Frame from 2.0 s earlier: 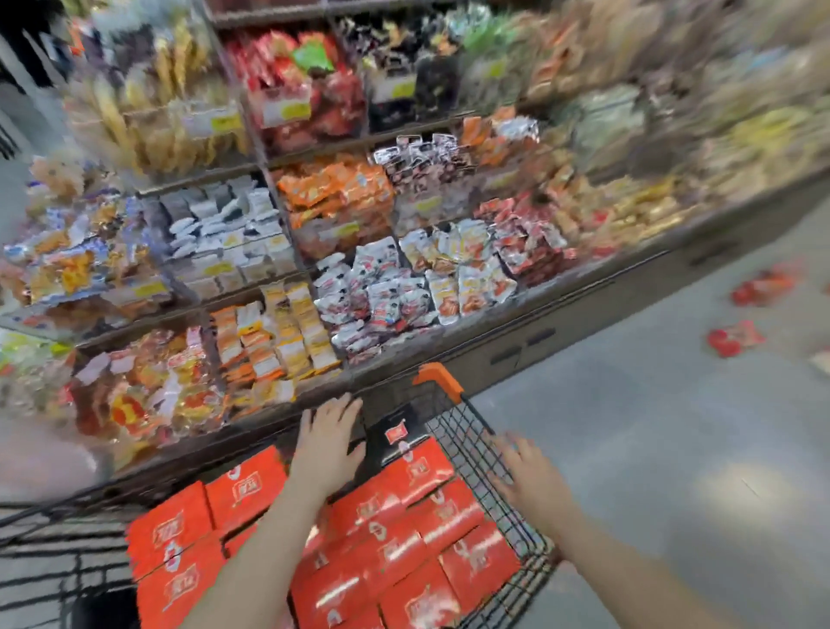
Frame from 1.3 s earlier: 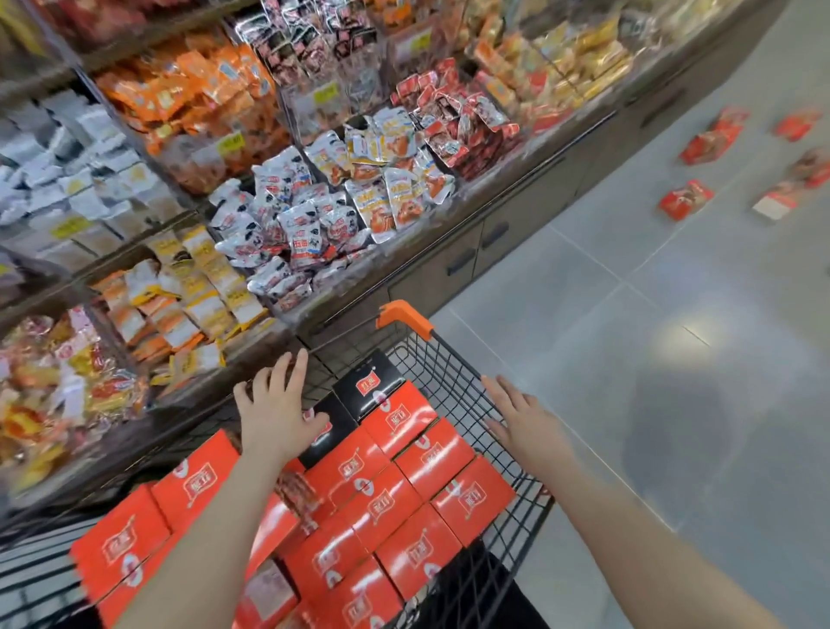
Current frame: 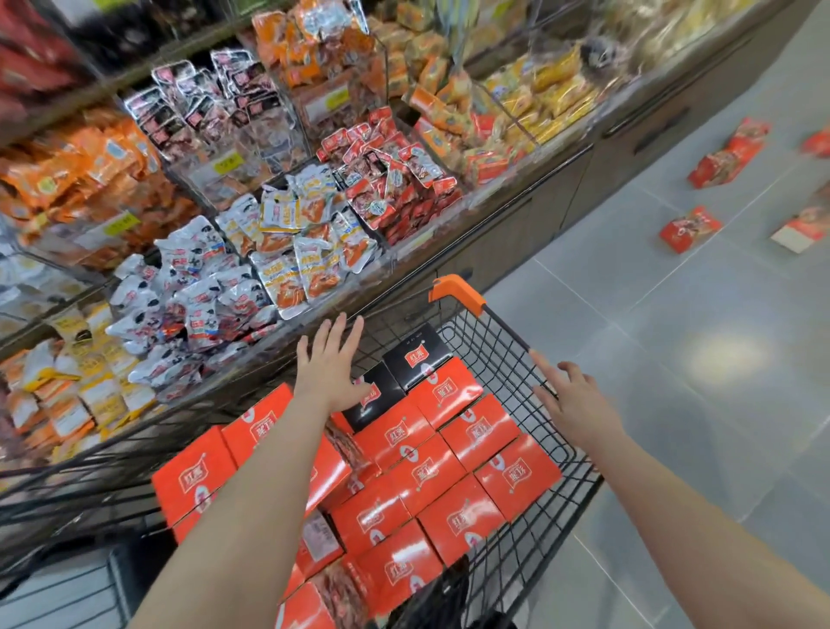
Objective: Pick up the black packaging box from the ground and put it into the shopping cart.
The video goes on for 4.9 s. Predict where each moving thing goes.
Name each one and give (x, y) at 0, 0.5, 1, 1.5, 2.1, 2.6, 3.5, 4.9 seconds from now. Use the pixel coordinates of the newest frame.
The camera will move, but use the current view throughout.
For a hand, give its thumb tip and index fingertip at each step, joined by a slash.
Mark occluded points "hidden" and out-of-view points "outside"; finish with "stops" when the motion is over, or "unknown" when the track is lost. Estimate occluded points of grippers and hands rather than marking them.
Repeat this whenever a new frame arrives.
black wire shopping cart: (350, 480) (343, 379) (341, 360) (431, 330) stops
left hand: (368, 377)/(356, 314) (364, 318)/(344, 257) (370, 296)/(341, 245) (607, 176)/(589, 147) outside outside outside outside
right hand: (536, 385)/(533, 350) (505, 303)/(504, 273) (501, 286)/(501, 257) (759, 224)/(760, 193) outside outside outside outside

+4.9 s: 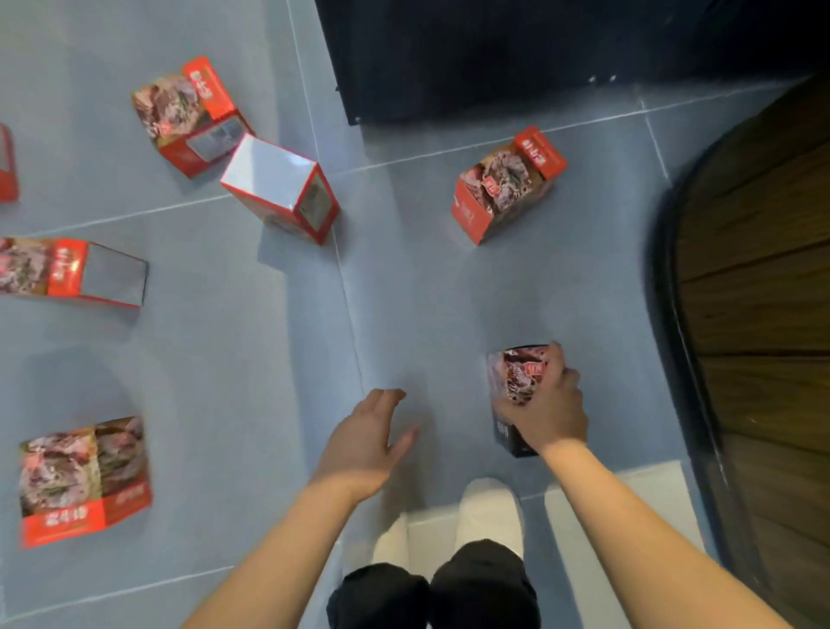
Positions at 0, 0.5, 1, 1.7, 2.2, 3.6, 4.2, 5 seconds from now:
black packaging box: (521, 396) (450, 389) (353, 279) (80, 293) hidden hidden hidden hidden
left hand: (416, 422)/(404, 390) (417, 433)/(424, 327) (344, 311)/(328, 254) (21, 393)/(40, 230) unknown
right hand: (496, 401)/(549, 346) (434, 459)/(455, 309) (496, 237)/(461, 171) (485, 208)/(485, 76) unknown

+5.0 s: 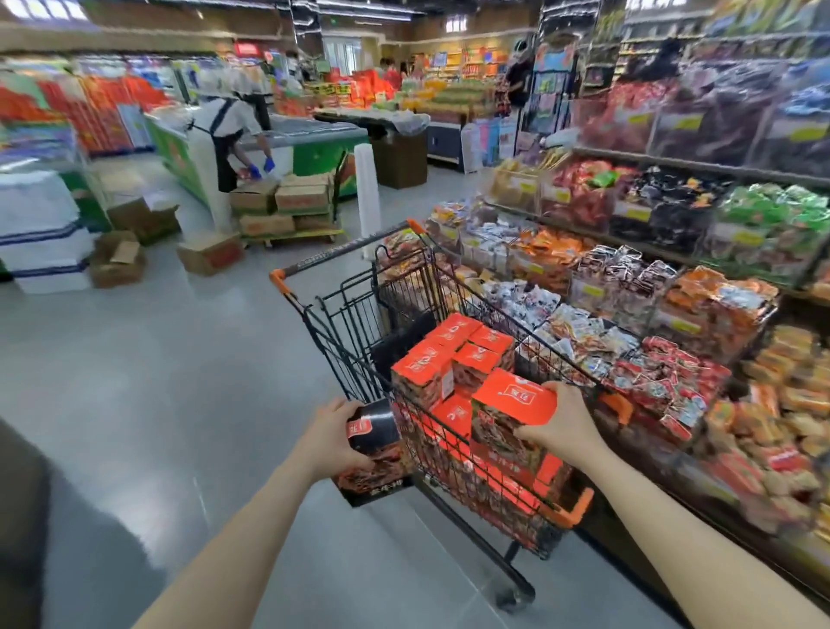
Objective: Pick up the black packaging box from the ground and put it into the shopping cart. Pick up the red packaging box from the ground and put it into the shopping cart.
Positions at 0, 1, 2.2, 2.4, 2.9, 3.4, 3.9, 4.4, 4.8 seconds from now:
black packaging box: (372, 450) (364, 413) (441, 347) (447, 370) (438, 380) (433, 380) (433, 380) hidden hidden
red packaging box: (512, 415) (458, 378) (460, 373) (460, 372) (460, 372) (460, 372) (460, 372) hidden hidden
left hand: (376, 465)/(364, 410) (368, 425)/(341, 404) (379, 351)/(378, 337) (387, 368)/(385, 360) (385, 376)/(380, 378) (426, 337)/(429, 335) (555, 418)/(570, 405) outside unknown
right hand: (512, 430)/(540, 386) (456, 401)/(479, 374) (455, 368)/(469, 337) (460, 395)/(473, 366) (433, 406)/(461, 384) (483, 374)/(497, 356) (644, 566)/(705, 551) unknown

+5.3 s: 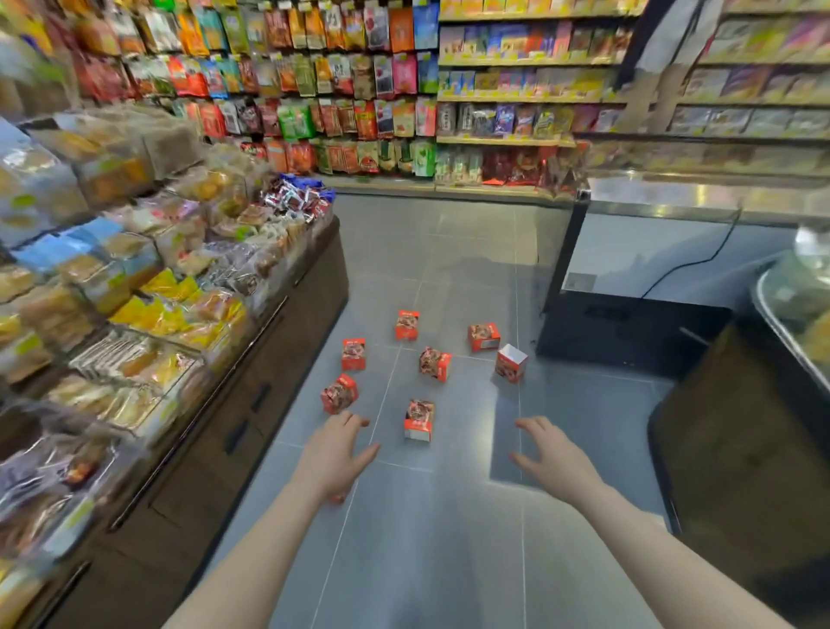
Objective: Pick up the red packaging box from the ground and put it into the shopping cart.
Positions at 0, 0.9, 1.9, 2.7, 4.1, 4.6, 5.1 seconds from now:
red packaging box: (338, 497) (338, 497) (338, 497) (366, 420) (344, 389) (307, 350) (251, 404)
red packaging box: (419, 419) (419, 419) (419, 419) (419, 419) (396, 368) (347, 309) (280, 308)
left hand: (378, 445)/(366, 427) (355, 346)/(343, 355) (348, 485)/(315, 470) (361, 410)/(333, 394) (356, 364)/(332, 367) (317, 310)/(278, 326) (277, 357)/(213, 363)
right hand: (511, 450)/(516, 420) (431, 331)/(428, 323) (369, 437)/(364, 431) (366, 405)/(363, 398) (382, 358)/(391, 351) (333, 302)/(334, 295) (261, 293)/(257, 290)

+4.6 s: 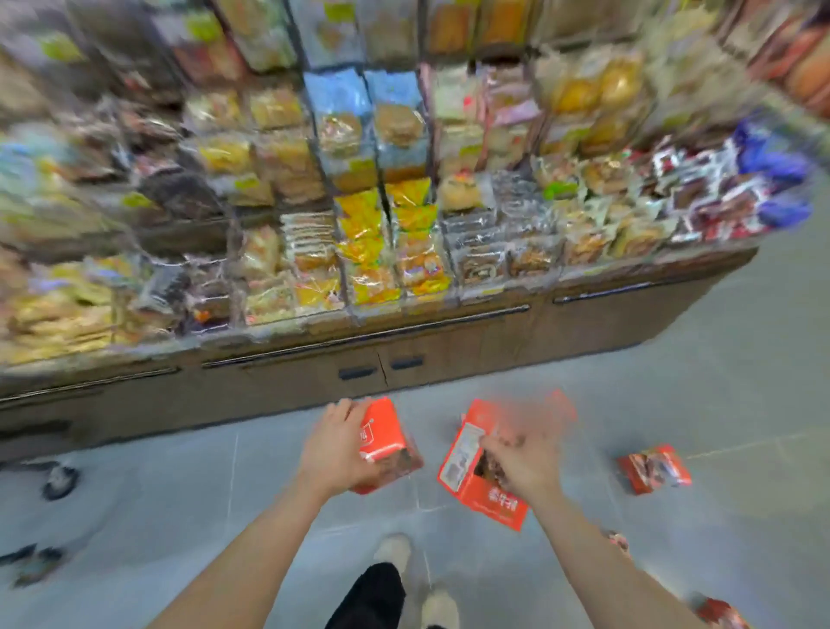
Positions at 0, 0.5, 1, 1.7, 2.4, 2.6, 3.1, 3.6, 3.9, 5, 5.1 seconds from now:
red packaging box: (385, 445) (154, 513) outside outside outside outside outside outside outside outside outside
red packaging box: (489, 464) (323, 426) outside outside outside outside outside outside outside hidden hidden
left hand: (397, 460)/(372, 394) (172, 532)/(102, 453) outside outside outside outside outside outside outside outside outside
right hand: (478, 439)/(511, 417) (305, 390)/(355, 351) outside outside outside outside outside outside outside outside outside

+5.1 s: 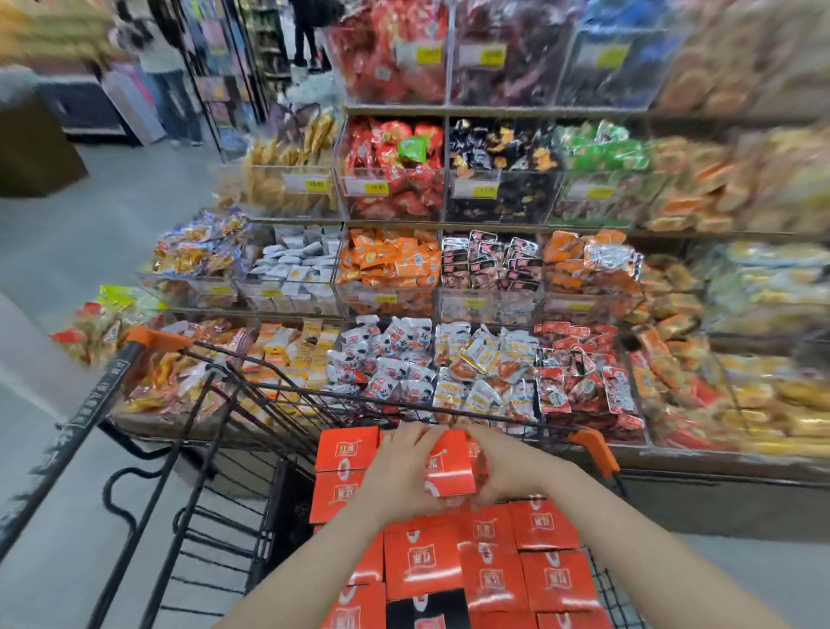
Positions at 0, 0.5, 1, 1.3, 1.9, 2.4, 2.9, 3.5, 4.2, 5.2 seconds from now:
red packaging box: (453, 464) (517, 500) (485, 511) (488, 509) (497, 552) hidden hidden hidden hidden hidden
left hand: (467, 505)/(446, 423) (453, 522)/(438, 468) (421, 553)/(428, 489) (431, 524)/(429, 473) (580, 445)/(569, 401) outside unknown
right hand: (465, 509)/(446, 435) (539, 539)/(538, 466) (492, 547)/(506, 480) (501, 523)/(511, 462) (664, 499)/(678, 446) outside unknown

